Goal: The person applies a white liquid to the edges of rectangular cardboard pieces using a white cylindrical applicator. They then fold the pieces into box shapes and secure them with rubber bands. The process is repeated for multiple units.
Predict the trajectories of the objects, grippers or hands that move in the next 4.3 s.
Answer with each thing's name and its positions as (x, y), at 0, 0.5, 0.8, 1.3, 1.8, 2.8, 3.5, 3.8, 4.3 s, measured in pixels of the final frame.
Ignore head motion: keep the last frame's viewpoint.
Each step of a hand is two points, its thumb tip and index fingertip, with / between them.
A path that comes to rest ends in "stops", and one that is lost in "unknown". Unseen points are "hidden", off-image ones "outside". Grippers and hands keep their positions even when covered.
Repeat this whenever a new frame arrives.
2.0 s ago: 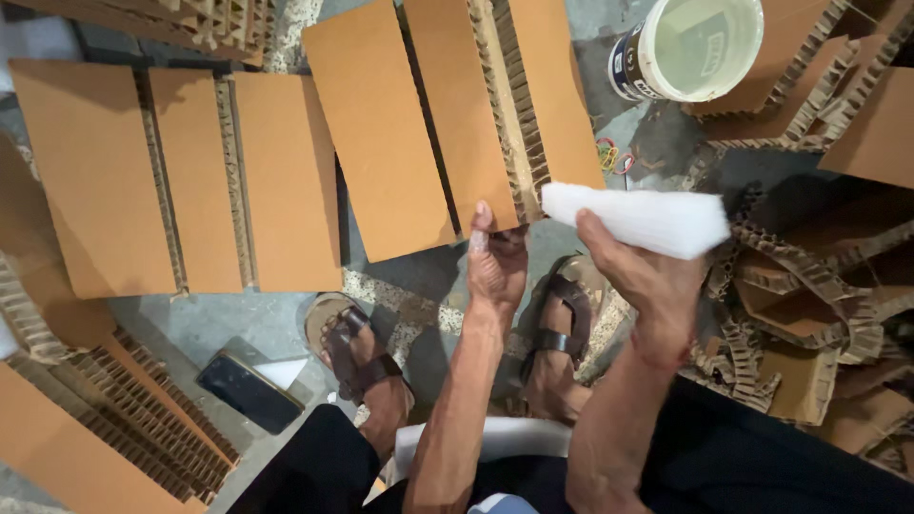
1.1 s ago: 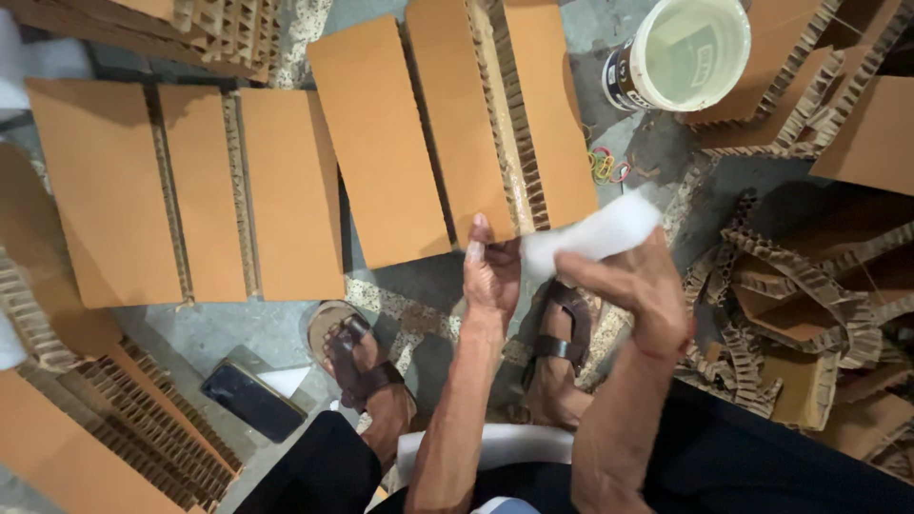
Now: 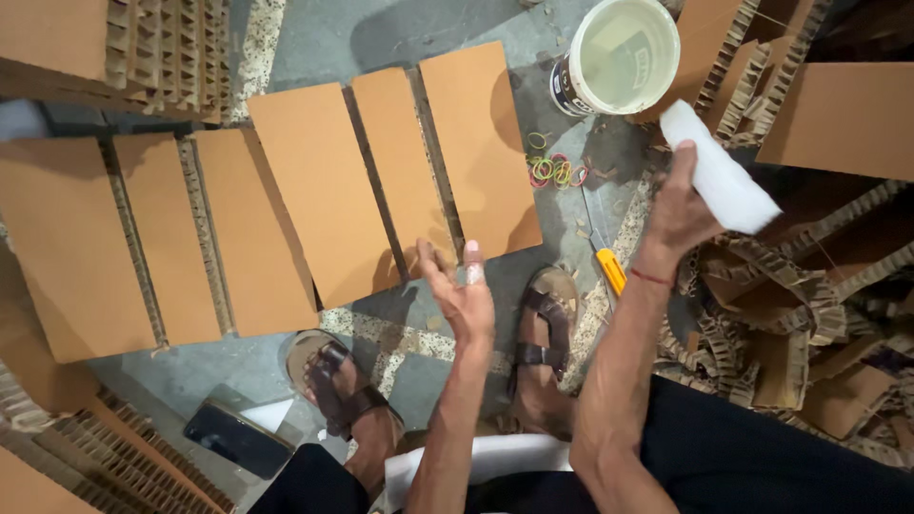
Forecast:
white foam applicator: (718, 171) (761, 149) (689, 50) (663, 29) (698, 28) (528, 232) (502, 238) (498, 225) (480, 162)
left hand: (472, 249)/(421, 239) (457, 243)/(397, 225) (452, 248)/(421, 218) (443, 260)/(423, 222) (442, 263)/(425, 216) (441, 250)/(425, 202) (441, 227)/(429, 187) stops
right hand: (694, 144)/(717, 142) (750, 136)/(740, 127) (646, 71)/(679, 43) (630, 44)/(655, 34) (703, 23)/(704, 27) (497, 231)/(518, 217) (480, 225)/(502, 232) (472, 210)/(489, 209) (454, 147)/(471, 147)

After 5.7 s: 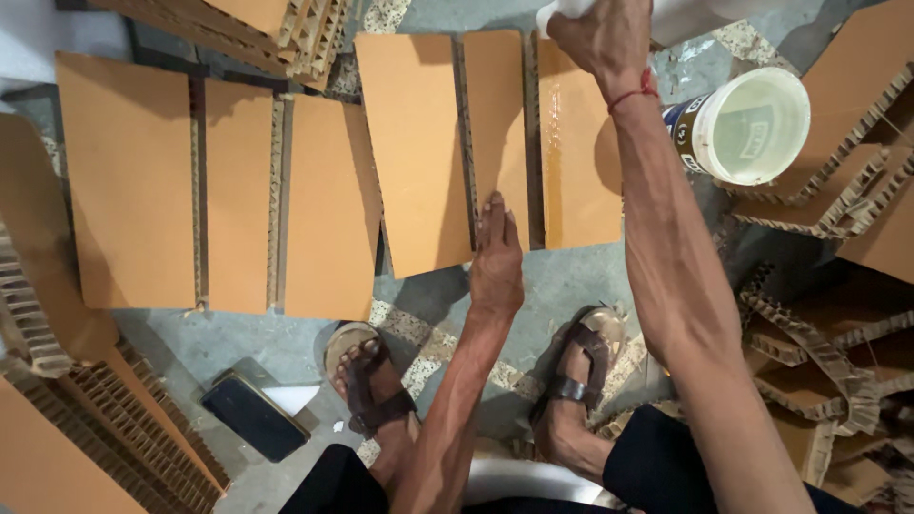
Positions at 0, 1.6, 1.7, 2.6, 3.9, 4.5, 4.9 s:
three-panel honeycomb cardboard piece: (497, 140) (497, 140) (497, 140) (497, 140) (496, 151) (521, 154) (518, 164)
white foam applicator: (563, 10) (567, 23) (571, 42) (606, 210) (782, 81) outside (852, 138)
left hand: (502, 260)/(504, 211) (499, 258)/(506, 210) (498, 258)/(505, 209) (507, 255)/(507, 203) (387, 235)/(383, 212) (422, 232)/(395, 205) (426, 246)/(403, 228)
right hand: (552, 15)/(577, 4) (570, 20)/(593, 10) unknown

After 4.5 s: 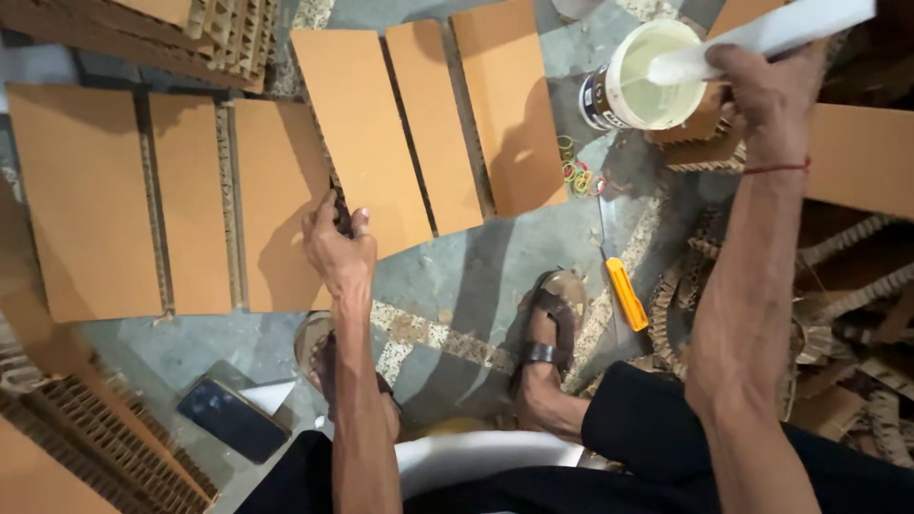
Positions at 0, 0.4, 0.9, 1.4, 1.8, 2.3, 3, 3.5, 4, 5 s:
white foam applicator: (760, 36) (718, 79) (573, 163) (480, 254) (460, 256) (441, 191) (419, 76) (398, 17) (413, 79) (405, 17)
left hand: (364, 216)/(334, 193) (371, 231)/(348, 218) (384, 236)/(361, 219) (383, 234)/(362, 223) (382, 233)/(362, 222) (384, 229)/(367, 224) (380, 220)/(363, 208) (380, 216)/(362, 208) (380, 217)/(360, 207) (381, 224)/(361, 214)
right hand: (720, 57)/(757, 32) (690, 94)/(693, 98) (552, 170)/(547, 165) (452, 257)/(462, 249) (430, 252)/(441, 243) (418, 186)/(424, 179) (390, 79)/(439, 67) (373, 31)/(406, 16) (384, 115)/(404, 89) (371, 41)/(379, 29)

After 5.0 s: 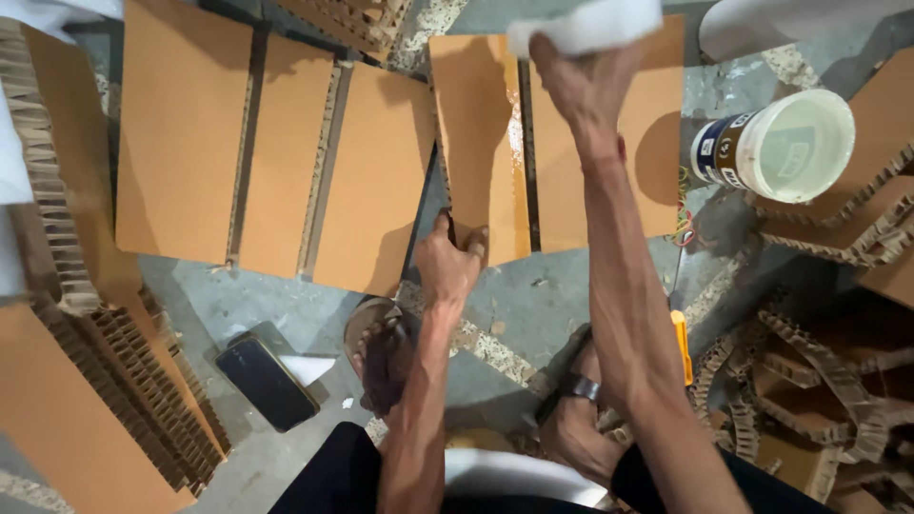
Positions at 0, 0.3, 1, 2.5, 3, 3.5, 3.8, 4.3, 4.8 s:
white foam applicator: (588, 27) (580, 92) (564, 217) (575, 71) (570, 219) (570, 132) (557, 97) (592, 211) (551, 161)

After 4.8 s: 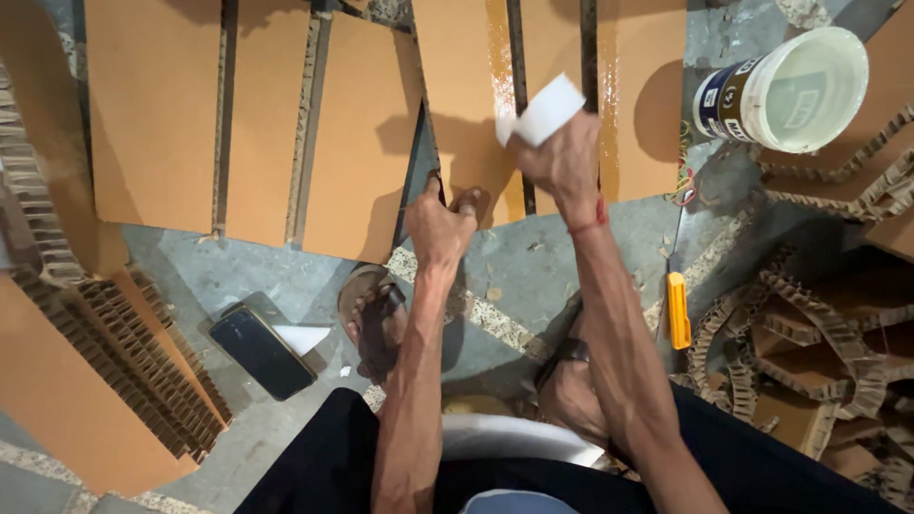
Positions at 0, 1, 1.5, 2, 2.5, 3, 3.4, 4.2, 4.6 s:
three-panel honeycomb cardboard piece: (556, 94) (557, 87) (552, 91) (559, 100) (573, 95) (567, 90) (563, 91) (552, 127) (550, 112)
white foam applicator: (544, 111) (558, 217) (571, 222) (715, 229) (762, 196) (735, 184) stops
left hand: (475, 190)/(453, 181) (474, 191)/(455, 177) (471, 193)/(453, 176) (477, 195)/(462, 180) (489, 192)/(469, 177) (488, 190)/(467, 174) (486, 188)/(465, 170) (486, 177)/(461, 106) (491, 180)/(486, 100)
right hand: (504, 125)/(530, 117) (529, 232)/(547, 213) (537, 228)/(548, 211) (696, 217)/(684, 206) (777, 193)/(771, 181) (666, 165)/(677, 152) (652, 132)/(694, 119) (597, 173)/(649, 143) (574, 162)/(646, 108)

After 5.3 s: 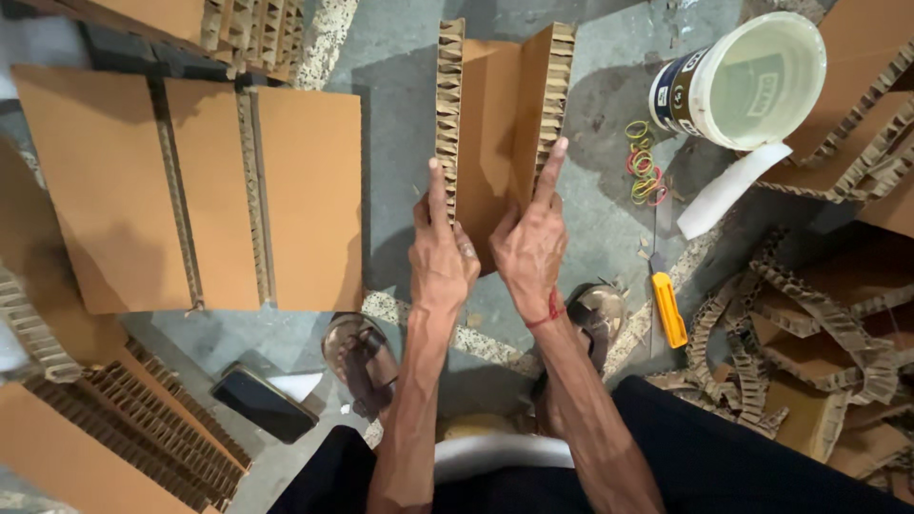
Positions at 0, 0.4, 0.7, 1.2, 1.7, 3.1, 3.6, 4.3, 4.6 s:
three-panel honeycomb cardboard piece: (491, 154) (491, 167) stops

